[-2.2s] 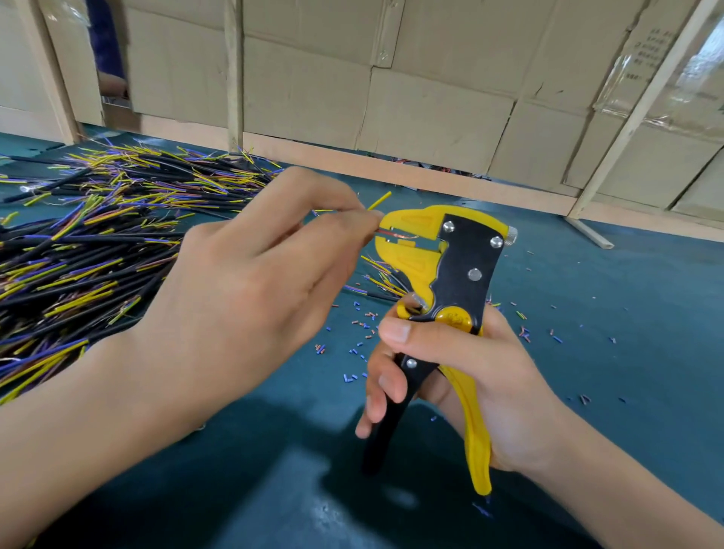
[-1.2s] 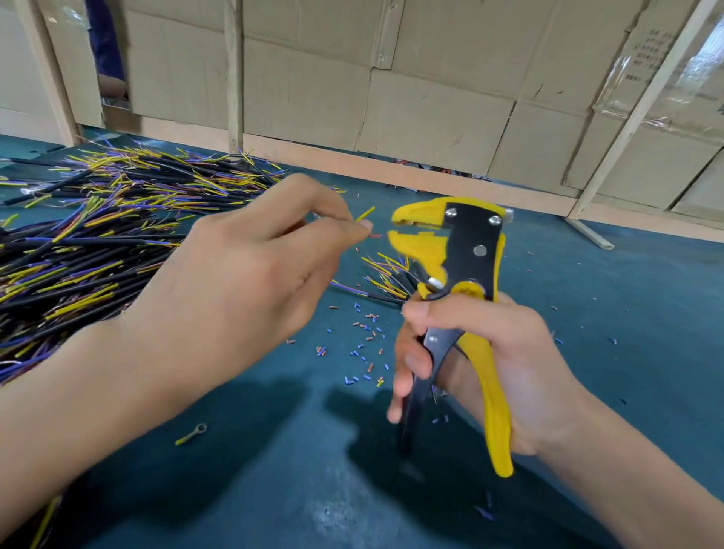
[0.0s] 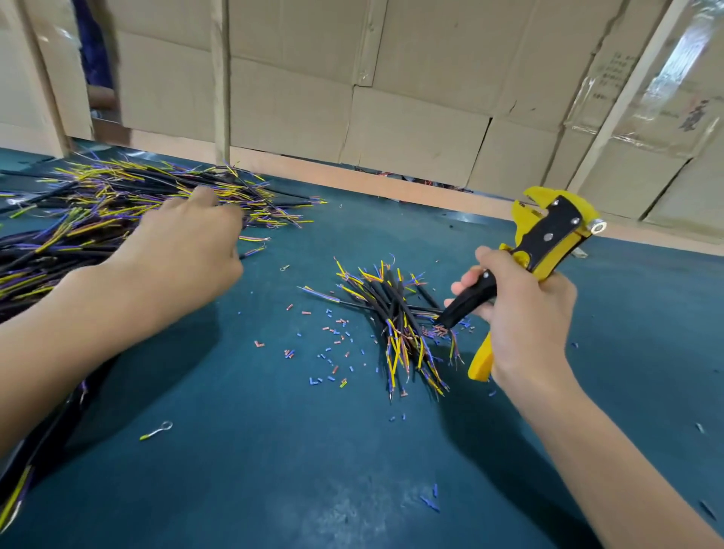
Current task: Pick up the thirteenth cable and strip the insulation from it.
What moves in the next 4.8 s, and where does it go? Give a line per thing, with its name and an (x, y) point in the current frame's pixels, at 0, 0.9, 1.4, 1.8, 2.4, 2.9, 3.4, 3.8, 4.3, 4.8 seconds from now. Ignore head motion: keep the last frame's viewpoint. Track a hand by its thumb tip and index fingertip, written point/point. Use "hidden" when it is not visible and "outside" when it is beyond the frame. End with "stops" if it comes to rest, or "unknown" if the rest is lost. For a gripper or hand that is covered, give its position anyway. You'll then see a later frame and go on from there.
yellow and black wire stripper: (520, 260) (483, 269) (467, 276) (507, 261) (436, 288) (446, 281) (457, 274) (466, 269) (455, 277) (447, 280)
short black three-core cable: hidden (370, 284) (367, 277) (365, 278) (347, 215) (342, 223) (332, 239) (327, 245) (334, 232) (319, 183)
left hand: (223, 238)/(230, 227) (377, 290)/(385, 275) (369, 277)/(374, 264) (345, 290)/(340, 301) (351, 239)/(368, 238) (362, 291)/(384, 278) (379, 273)/(375, 297) (361, 292)/(388, 306) (378, 296)/(374, 308) (357, 243)/(346, 261)
right hand: (481, 251)/(474, 274) (408, 283)/(429, 272) (397, 291)/(420, 281) (432, 262)/(460, 267) (359, 321)/(383, 306) (377, 309)/(397, 295) (382, 301)/(406, 285) (398, 296)/(419, 280) (380, 307)/(401, 288) (384, 288)/(382, 305)

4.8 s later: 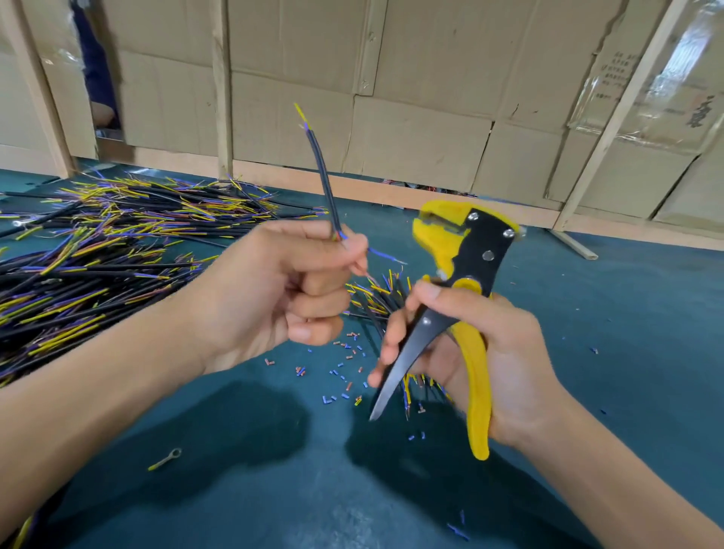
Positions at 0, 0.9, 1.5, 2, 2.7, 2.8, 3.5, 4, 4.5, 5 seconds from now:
yellow and black wire stripper: (466, 291) (440, 326) (448, 325) (444, 321) (440, 334) (440, 332) (443, 325) (441, 327) (459, 323) (525, 272)
short black three-core cable: (329, 195) (303, 180) (308, 182) (276, 182) (272, 186) (267, 180) (274, 200) (275, 200) (276, 195) (337, 237)
left hand: (370, 255)/(360, 274) (367, 233)/(358, 261) (372, 236)/(364, 263) (349, 212)/(348, 241) (361, 218)/(349, 270) (360, 217)/(354, 269) (346, 217)/(352, 260) (344, 217)/(357, 260) (352, 216)/(358, 262) (341, 270)/(357, 277)
right hand: (401, 301)/(399, 319) (388, 333)/(369, 332) (393, 346)/(384, 355) (392, 337)/(383, 345) (387, 352)/(383, 355) (389, 351)/(380, 349) (393, 350)/(386, 366) (390, 351)/(385, 364) (412, 363)/(411, 382) (481, 260)/(472, 275)

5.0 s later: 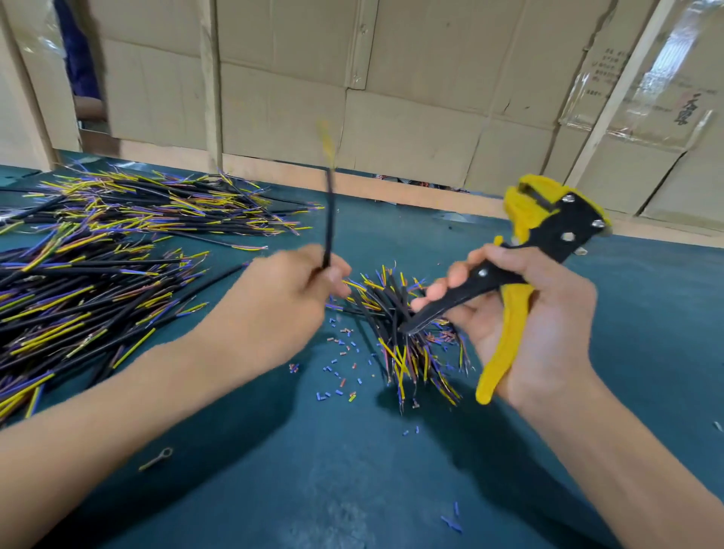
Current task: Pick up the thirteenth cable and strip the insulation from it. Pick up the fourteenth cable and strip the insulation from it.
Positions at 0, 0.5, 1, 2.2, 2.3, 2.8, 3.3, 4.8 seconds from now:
yellow and black wire stripper: (518, 266) (543, 263) (488, 259) (474, 273) (497, 265) (517, 258) (468, 277) (481, 272)
short black three-core cable: (201, 286) (227, 288) (241, 289) (397, 295) (386, 295) (359, 249) (390, 236) (358, 237)
left hand: (334, 265)/(350, 272) (248, 283)/(244, 236) (223, 283)/(214, 276) (384, 309)/(398, 274) (372, 311)/(379, 299) (359, 294)/(364, 302) (375, 280)/(399, 271) (369, 288)/(401, 270)
right hand: (475, 255)/(466, 269) (513, 265)/(512, 275) (458, 247)/(427, 261) (402, 290)/(419, 284) (420, 278)/(441, 271) (450, 247)/(459, 260) (393, 300)/(411, 283) (398, 294)/(420, 274)

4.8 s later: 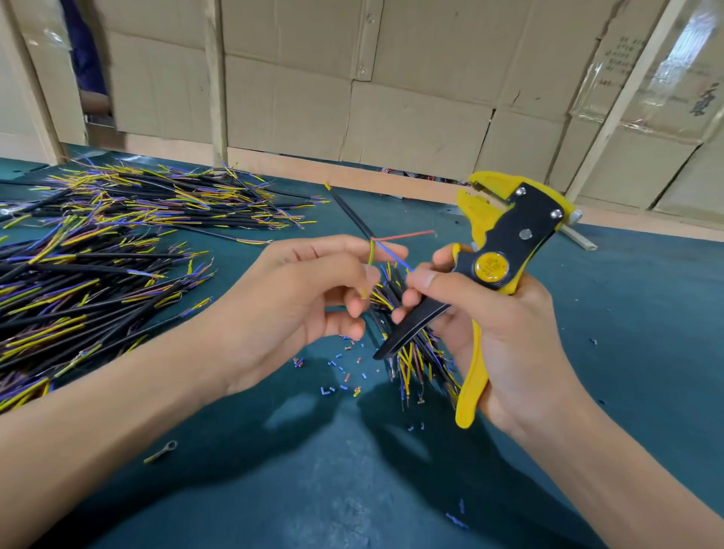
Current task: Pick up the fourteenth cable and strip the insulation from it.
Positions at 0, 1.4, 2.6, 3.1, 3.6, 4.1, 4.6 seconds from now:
yellow and black wire stripper: (490, 267) (443, 304) (452, 306) (454, 306) (460, 309) (455, 308) (463, 306)
short black three-core cable: (364, 230) (309, 227) (293, 202) (289, 205) (280, 202) (290, 200) (293, 207)
left hand: (374, 283)/(407, 265) (358, 224)/(375, 240) (340, 243)/(352, 245) (342, 239)/(356, 246) (342, 245)/(357, 249) (351, 233)/(357, 246) (367, 231)/(366, 253)
right hand: (404, 289)/(427, 269) (391, 315)/(372, 324) (395, 335)/(378, 332) (391, 337)/(386, 333) (403, 340)/(389, 335) (400, 339)/(386, 337) (410, 340)/(392, 341)

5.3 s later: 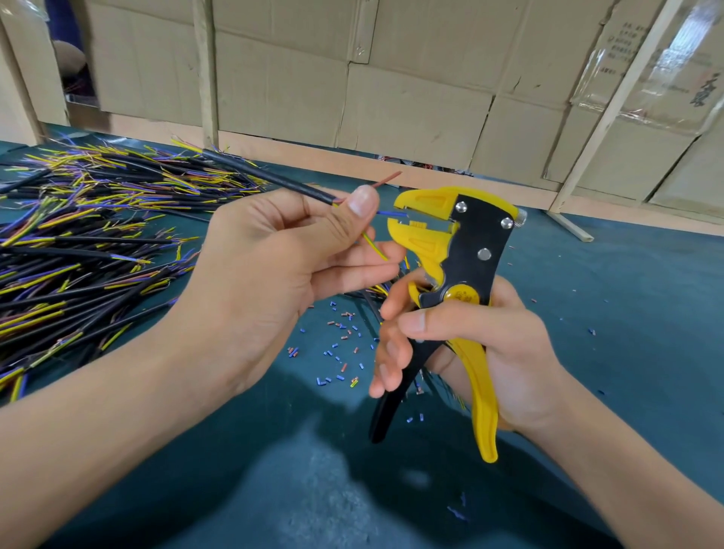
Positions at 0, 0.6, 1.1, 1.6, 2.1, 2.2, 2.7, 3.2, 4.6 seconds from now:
yellow and black wire stripper: (462, 298) (459, 301) (460, 303) (468, 304) (469, 303) (469, 303) (478, 301) (469, 292) (472, 308)
short black three-core cable: (288, 183) (288, 193) (286, 200) (289, 200) (290, 200) (290, 201) (291, 199) (286, 191) (319, 198)
left hand: (359, 215)/(376, 232) (366, 202)/(371, 244) (376, 207)/(373, 252) (375, 205)/(378, 250) (377, 205)/(379, 251) (377, 207)/(378, 253) (374, 207)/(392, 247) (361, 196)/(352, 239) (375, 204)/(379, 246)
right hand: (401, 325)/(381, 319) (398, 328)/(378, 322) (397, 329)/(380, 323) (408, 337)/(390, 331) (407, 333)/(391, 328) (409, 337)/(392, 329) (434, 342)/(419, 339) (413, 320)/(365, 296) (413, 339)/(391, 328)

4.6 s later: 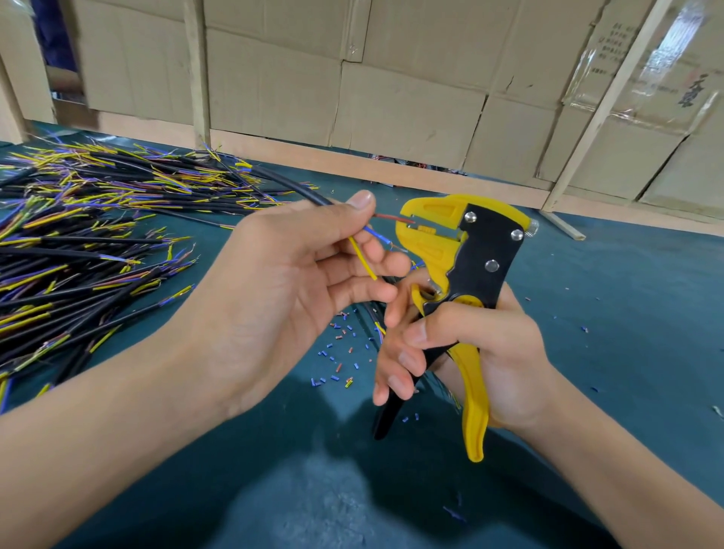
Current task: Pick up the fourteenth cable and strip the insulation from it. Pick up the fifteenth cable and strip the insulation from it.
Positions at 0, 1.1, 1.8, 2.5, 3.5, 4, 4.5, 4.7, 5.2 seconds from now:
yellow and black wire stripper: (467, 307) (463, 308) (459, 304) (505, 252) (508, 243) (471, 245) (458, 254) (441, 267) (433, 274)
short black three-core cable: (312, 196) (317, 201) (295, 190) (308, 215) hidden hidden hidden hidden hidden
short black three-core cable: hidden hidden hidden hidden hidden (259, 195) (343, 272) (344, 286) (304, 331)
left hand: (369, 202)/(373, 244) (374, 207)/(378, 252) (349, 203)/(340, 245) (316, 228)/(351, 252) (200, 258)/(159, 235) (253, 200)/(254, 180) (373, 288)/(394, 223) (380, 300)/(397, 237) (358, 282)/(369, 241)
right hand: (408, 339)/(386, 327) (400, 339)/(378, 327) (412, 359)/(404, 344) (481, 238)/(465, 231) (493, 266)/(500, 225) (466, 276)/(467, 227) (405, 276)/(408, 271) (395, 299)/(401, 288) (393, 298)/(402, 290)

